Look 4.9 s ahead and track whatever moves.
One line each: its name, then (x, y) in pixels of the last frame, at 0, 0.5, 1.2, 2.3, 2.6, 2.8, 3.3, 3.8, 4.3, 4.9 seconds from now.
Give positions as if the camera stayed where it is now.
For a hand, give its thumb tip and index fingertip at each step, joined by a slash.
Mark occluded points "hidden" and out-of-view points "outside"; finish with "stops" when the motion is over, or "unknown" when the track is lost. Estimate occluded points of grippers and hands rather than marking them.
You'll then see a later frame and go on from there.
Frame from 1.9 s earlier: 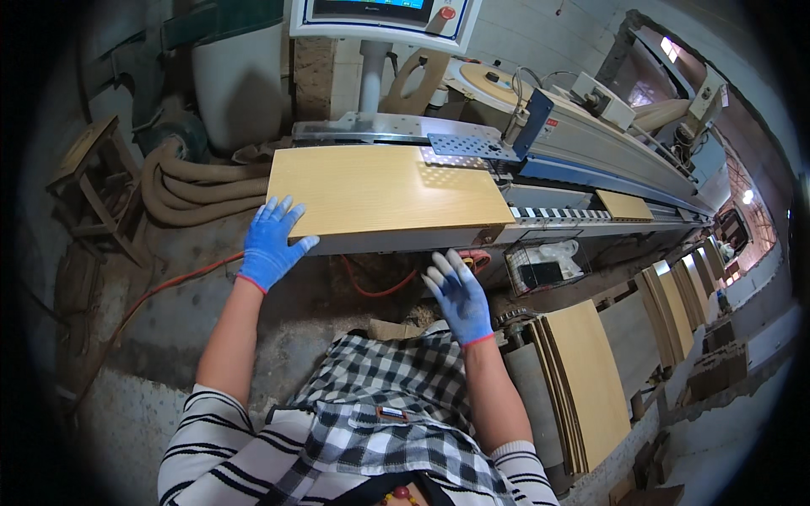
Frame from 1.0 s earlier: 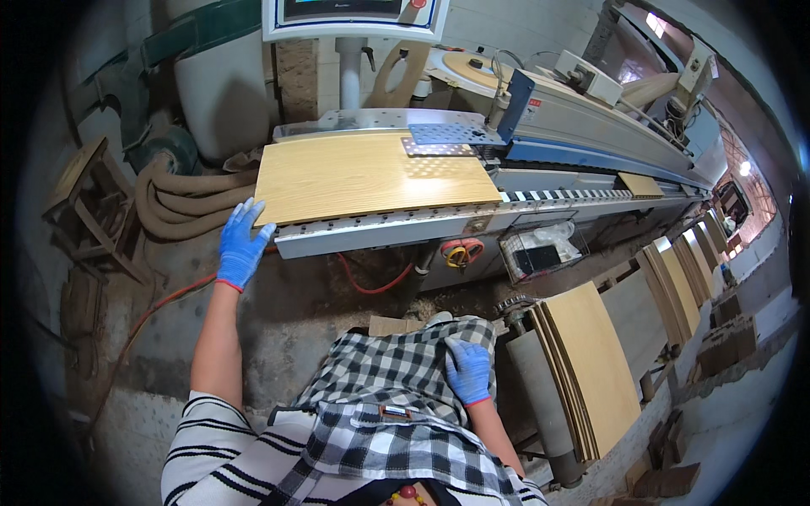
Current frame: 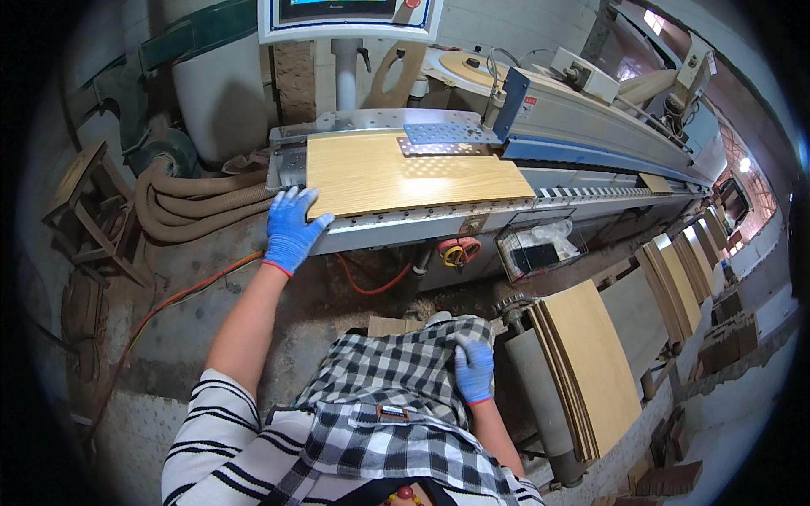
light wooden panel: (415, 176) (597, 180) stops
light wooden panel: (596, 359) (598, 360) (592, 364) (543, 308) (436, 248) (380, 220) (356, 174) (365, 177) (368, 177) (416, 175)
left hand: (329, 217)/(314, 191) (338, 214)/(332, 199) (336, 213)/(330, 199) (361, 263)/(354, 218) (347, 309)/(337, 265) (301, 278)/(288, 248) (294, 224)/(277, 201) (269, 228)/(257, 205) (264, 228)/(254, 206) (326, 219)/(314, 193)
right hand: (461, 348)/(461, 337) (537, 314)/(539, 295) (577, 378)/(562, 376) (562, 380)/(557, 373) (480, 298)/(473, 292) (435, 261)/(424, 256) (450, 332)/(452, 314) (444, 356)/(444, 340) (443, 355)/(444, 340) (483, 338)/(485, 327)

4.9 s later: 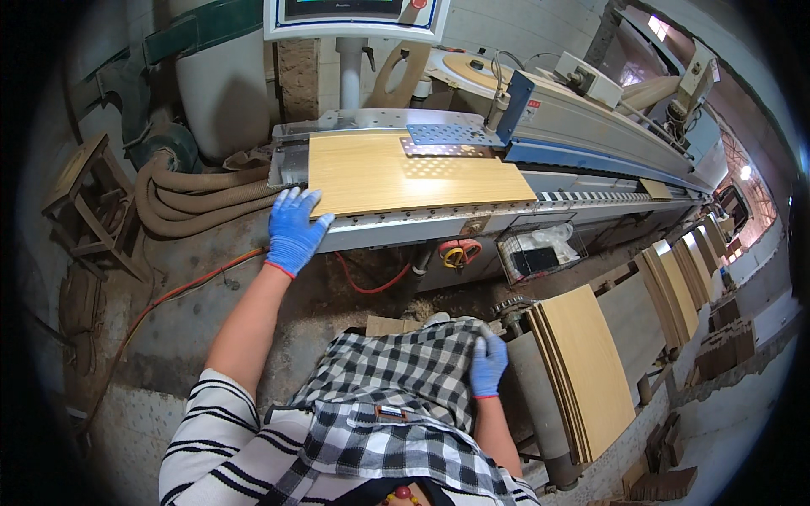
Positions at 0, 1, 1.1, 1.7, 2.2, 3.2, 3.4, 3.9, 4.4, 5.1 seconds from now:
light wooden panel: (419, 176) (659, 192) stops
light wooden panel: (591, 362) (585, 371) (585, 370) (563, 372) (554, 344) (349, 178) (356, 175) (368, 177) (374, 178) (437, 178)
left hand: (326, 217)/(314, 192) (338, 216)/(335, 198) (339, 216)/(335, 199) (339, 217)/(337, 199) (353, 238)/(345, 200) (297, 224)/(281, 196) (298, 221)/(282, 193) (274, 226)/(262, 200) (272, 226)/(262, 199) (338, 214)/(331, 186)
right hand: (481, 340)/(483, 329) (531, 367)/(533, 361) (550, 371)/(538, 373) (569, 408)/(562, 398) (575, 408)/(568, 397) (451, 288)/(445, 274) (457, 338)/(458, 325) (438, 354)/(438, 340) (438, 353)/(438, 340) (534, 329)/(545, 313)

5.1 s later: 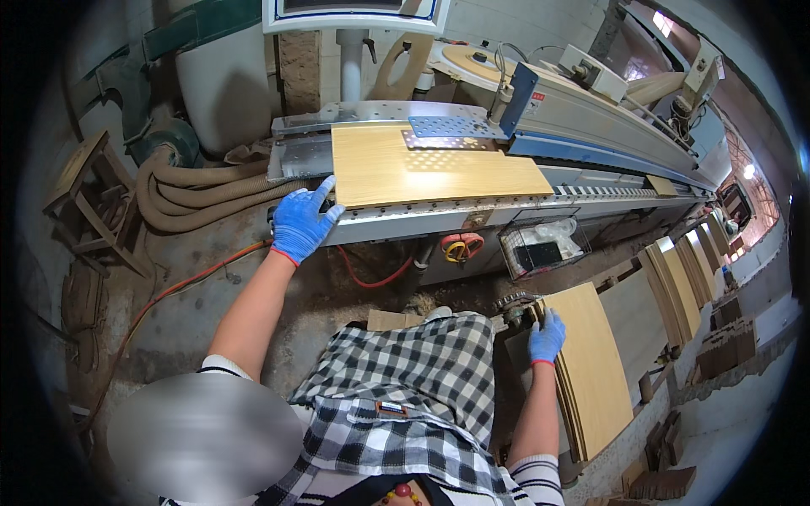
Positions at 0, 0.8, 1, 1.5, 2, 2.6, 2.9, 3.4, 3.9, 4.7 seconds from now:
light wooden panel: (437, 171) (622, 181) stops
light wooden panel: (591, 362) (588, 367) (586, 369) (575, 371) (570, 373) (442, 242) (359, 203) (352, 170) (361, 171) (392, 169)
left hand: (338, 208)/(331, 179) (335, 209)/(329, 188) (335, 209)/(328, 187) (335, 209)/(329, 189) (335, 209)/(331, 190) (355, 311)/(348, 258) (289, 260)/(275, 231) (293, 216)/(277, 192) (260, 220)/(252, 200) (300, 212)/(290, 189)
right hand: (536, 324)/(547, 309) (532, 337)/(533, 319) (524, 369)/(530, 359) (561, 398)/(545, 393) (583, 427)/(579, 416) (500, 294)/(496, 286) (435, 236)/(420, 234) (456, 335)/(457, 321) (441, 352)/(441, 337) (456, 346)/(456, 334)

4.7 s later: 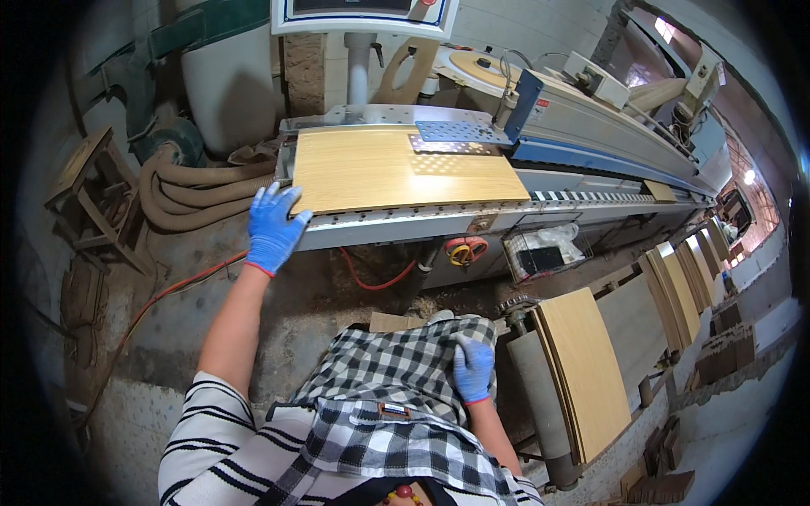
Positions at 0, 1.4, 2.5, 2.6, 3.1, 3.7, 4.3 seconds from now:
light wooden panel: (408, 171) (610, 185) stops
light wooden panel: (587, 366) (582, 370) (558, 317) (518, 272) (385, 201) (379, 170) (383, 174)
left hand: (307, 214)/(297, 191) (354, 210)/(343, 194) (361, 227)/(352, 194) (376, 277)/(371, 225) (292, 257)/(280, 229) (296, 218)/(281, 194) (268, 221)/(261, 199)
right hand: (459, 348)/(459, 337) (572, 397)/(555, 394) (582, 392)/(575, 385) (557, 346)/(552, 339) (440, 236)/(431, 236) (459, 345)/(458, 332) (448, 348)/(448, 336)

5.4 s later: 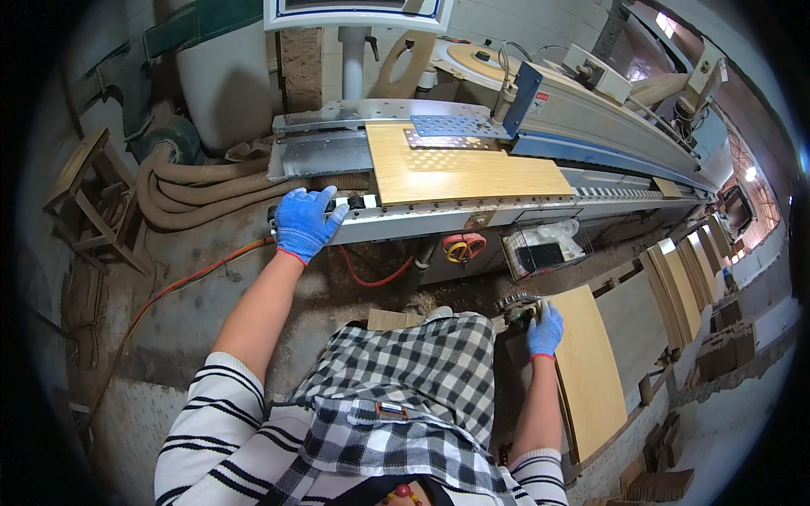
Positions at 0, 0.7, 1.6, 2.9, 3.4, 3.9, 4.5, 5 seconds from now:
light wooden panel: (587, 364) (592, 364) (575, 369) (390, 223) (352, 170) (362, 172) (402, 173) (513, 202)
left hand: (343, 209)/(332, 189) (341, 206)/(330, 191) (339, 205)/(331, 192) (304, 273)/(293, 241) (287, 215)/(272, 194) (263, 220)/(254, 196) (303, 213)/(288, 188) (341, 207)/(337, 184)
right hand: (537, 319)/(543, 302) (541, 315)/(538, 297) (560, 395)/(544, 389) (452, 253)/(446, 249) (456, 295)/(452, 280) (447, 343)/(448, 330) (451, 340)/(451, 329) (516, 327)/(521, 317)

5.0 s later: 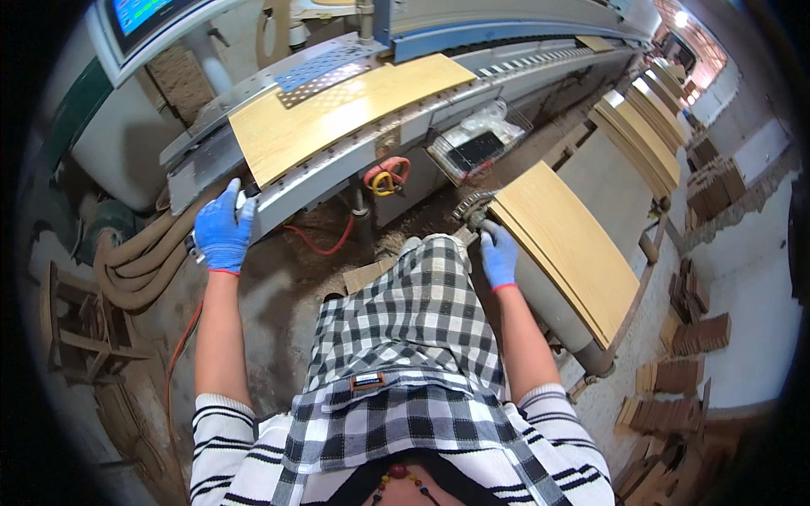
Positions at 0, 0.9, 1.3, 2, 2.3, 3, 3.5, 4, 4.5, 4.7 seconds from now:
light wooden panel: (348, 114) (503, 40) stops
light wooden panel: (570, 247) (579, 249) (561, 254) (542, 240) (381, 202) (230, 157) (247, 150) (252, 147) (299, 126) (345, 112)
left hand: (250, 199)/(237, 179) (248, 195)/(238, 182) (249, 195)/(239, 182) (256, 201)/(243, 181) (310, 296)/(285, 240) (212, 237)/(190, 219) (196, 246)/(181, 230) (195, 246)/(180, 227) (239, 208)/(219, 188) (251, 203)/(232, 177)
right hand: (484, 234)/(485, 222) (530, 281)/(523, 279) (533, 271)/(522, 271) (576, 293)/(572, 283) (477, 240)/(468, 229) (376, 218)/(364, 201) (414, 271)/(409, 259) (414, 272)/(409, 260) (452, 248)/(446, 236) (486, 228)/(486, 215)

